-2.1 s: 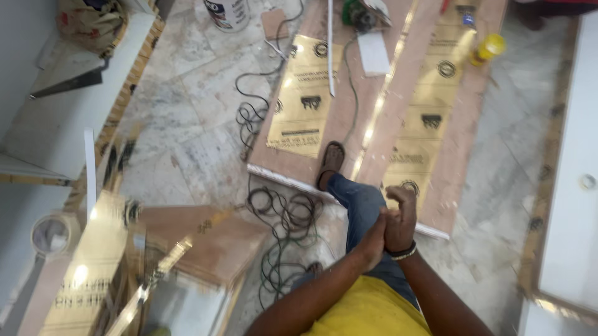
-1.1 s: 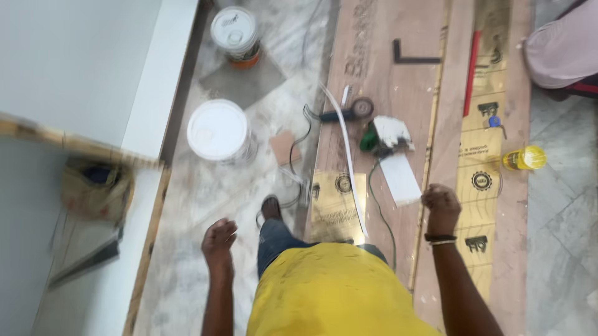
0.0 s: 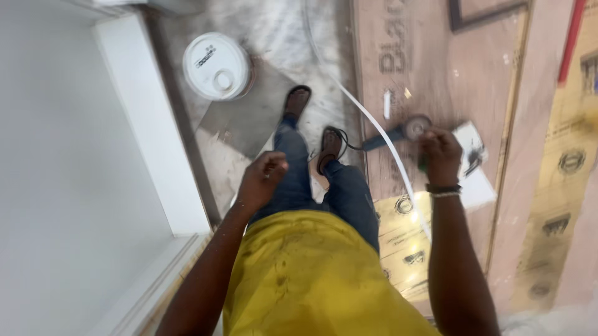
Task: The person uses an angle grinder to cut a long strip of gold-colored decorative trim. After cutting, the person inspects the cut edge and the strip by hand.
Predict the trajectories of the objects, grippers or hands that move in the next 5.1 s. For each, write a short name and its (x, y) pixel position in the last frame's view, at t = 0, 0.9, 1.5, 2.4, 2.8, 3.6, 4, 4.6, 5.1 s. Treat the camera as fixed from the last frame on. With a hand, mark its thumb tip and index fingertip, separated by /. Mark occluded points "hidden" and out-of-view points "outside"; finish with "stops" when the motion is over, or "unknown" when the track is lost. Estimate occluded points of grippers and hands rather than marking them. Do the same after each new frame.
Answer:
long gold trim strip with white back: (360, 105) (387, 124) (400, 132) (326, 93) (368, 161) (396, 205) (389, 177) (348, 138) (382, 96)
blue angle grinder: (397, 134) (397, 134) (397, 134) (397, 134) (397, 134) (397, 134) (397, 134) (397, 134) (462, 200)
left hand: (285, 166)/(281, 156) (443, 189)/(445, 173) (428, 225)/(445, 213) (415, 247)/(409, 235) (431, 219)/(428, 207) (425, 250)/(413, 248) (418, 204)/(419, 208) (417, 168)/(416, 168) (408, 161)/(406, 158)
right hand: (426, 134)/(423, 133) (458, 229)/(444, 227) (465, 241)/(474, 241) (545, 326)/outside (548, 296)/(588, 325) (453, 274)/(454, 262) (445, 254)/(441, 240) (413, 187)/(413, 182) (439, 194)/(445, 207)

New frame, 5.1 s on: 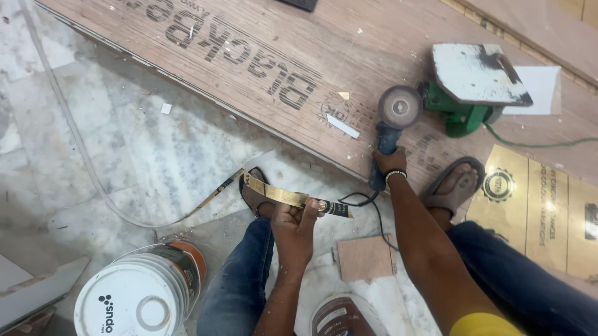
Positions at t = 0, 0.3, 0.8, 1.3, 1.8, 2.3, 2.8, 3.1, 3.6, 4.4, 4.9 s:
long gold trim strip with white back: (210, 198) (196, 222) (185, 254) (185, 261) (176, 232) (182, 218) (193, 204) (196, 203) (199, 202) (201, 201) (205, 200)
blue angle grinder: (391, 133) (395, 157) outside (577, 302) (550, 313) (485, 279) (467, 293) (465, 297) (462, 298) (461, 302) (460, 303)
left hand: (314, 201)/(310, 198) (309, 190)/(311, 190) (322, 189)/(321, 188) (344, 206)/(333, 195) (342, 198)/(336, 186) (358, 201)/(346, 187) (365, 206)/(352, 187) (367, 206)/(353, 188) (367, 206)/(353, 189) (364, 206)/(351, 191) (362, 207)/(351, 193)
right hand: (374, 152)/(391, 152) (385, 166)/(384, 172) outside/(580, 221) outside/(539, 276) outside/(538, 281) (514, 264)/(469, 261) (490, 281)/(448, 274) (486, 284)/(443, 272) (481, 288)/(440, 270) (481, 291)/(440, 278) (478, 291)/(437, 280)

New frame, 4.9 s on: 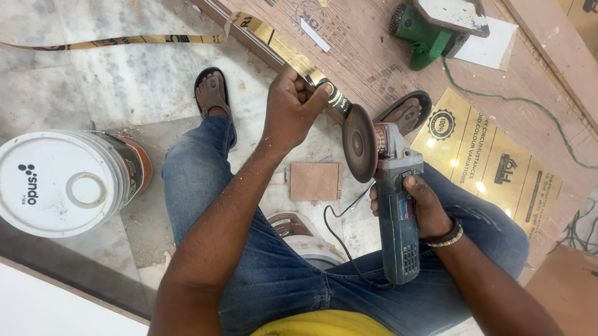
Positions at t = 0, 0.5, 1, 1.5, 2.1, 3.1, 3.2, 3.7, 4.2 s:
long gold trim strip with white back: (159, 38) (165, 36) (165, 36) (171, 35) stops

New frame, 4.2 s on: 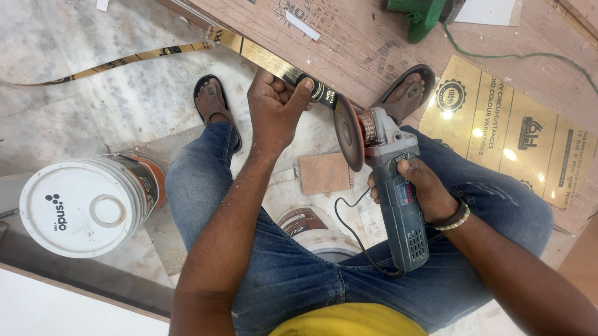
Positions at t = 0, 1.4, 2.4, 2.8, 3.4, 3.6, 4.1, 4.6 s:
blue angle grinder: (392, 175) (392, 176) (392, 177) (390, 178) (389, 175) (392, 172) (411, 156) (411, 157)
left hand: (307, 79)/(298, 70) (306, 81)/(295, 67) (300, 80)/(290, 65) (299, 80)/(289, 66) (298, 79)/(287, 64) (298, 77)/(288, 63) (303, 77)/(301, 71) (303, 78)/(301, 76)
right hand: (404, 163)/(376, 168) (402, 161)/(374, 170) (400, 164)/(374, 169) (397, 165)/(372, 170) (396, 160)/(373, 165) (401, 155)/(378, 159) (429, 137)/(396, 144) (430, 137)/(399, 139)

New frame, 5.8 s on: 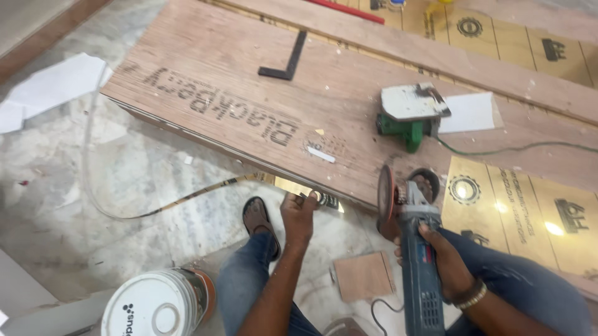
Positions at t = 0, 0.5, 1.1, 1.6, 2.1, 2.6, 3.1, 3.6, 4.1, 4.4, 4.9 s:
long gold trim strip with white back: (187, 198) (169, 209) (180, 205) (191, 207) (205, 235) (212, 213) (208, 193) (234, 157) (213, 161) (208, 172) (188, 200)
blue angle grinder: (418, 247) (421, 243) (428, 242) (438, 220) (431, 199) (375, 217) (376, 227) (355, 155) (356, 151) (357, 159) (357, 159)
left hand: (314, 193)/(311, 193) (309, 191)/(305, 192) (302, 192)/(300, 191) (311, 198)/(311, 197) (389, 249)/(400, 245) (388, 271)/(381, 253) (325, 224)/(329, 224) (305, 221)/(306, 216) (303, 222)/(304, 221) (306, 222)/(307, 221) (328, 220)/(333, 219)
right hand: (423, 226)/(400, 240) (428, 224)/(406, 239) (434, 223)/(412, 235) (454, 207)/(425, 213) (436, 195)/(422, 193) (387, 209)/(368, 218) (377, 220)/(368, 229) (354, 161)/(358, 161) (359, 159)/(361, 155) (365, 163)/(370, 157) (349, 233)/(353, 234)

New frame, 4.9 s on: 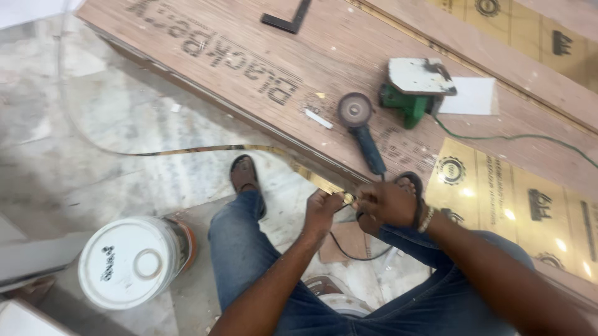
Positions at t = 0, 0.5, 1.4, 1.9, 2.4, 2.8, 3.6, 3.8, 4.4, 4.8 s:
long gold trim strip with white back: (192, 149) (174, 170) (472, 143) (468, 168) (399, 149) (305, 185) (327, 189) (328, 162) (337, 159) (340, 160)
left hand: (335, 191)/(340, 190) (244, 150)/(252, 143) (401, 241)/(396, 224) (284, 172)/(289, 168) (125, 208)/(122, 209) (194, 178)/(190, 178) (283, 179)/(290, 180) (248, 155)/(256, 153) (267, 150)/(273, 154) (279, 149)/(276, 151)
right hand: (356, 206)/(359, 208) (371, 215)/(368, 212) (458, 173)/(451, 161) (560, 151)/(548, 153) (552, 141)/(553, 137) (438, 181)/(438, 178) (432, 188)/(429, 183) (457, 180)/(453, 173) (461, 176)/(456, 167) (459, 175)/(454, 169)

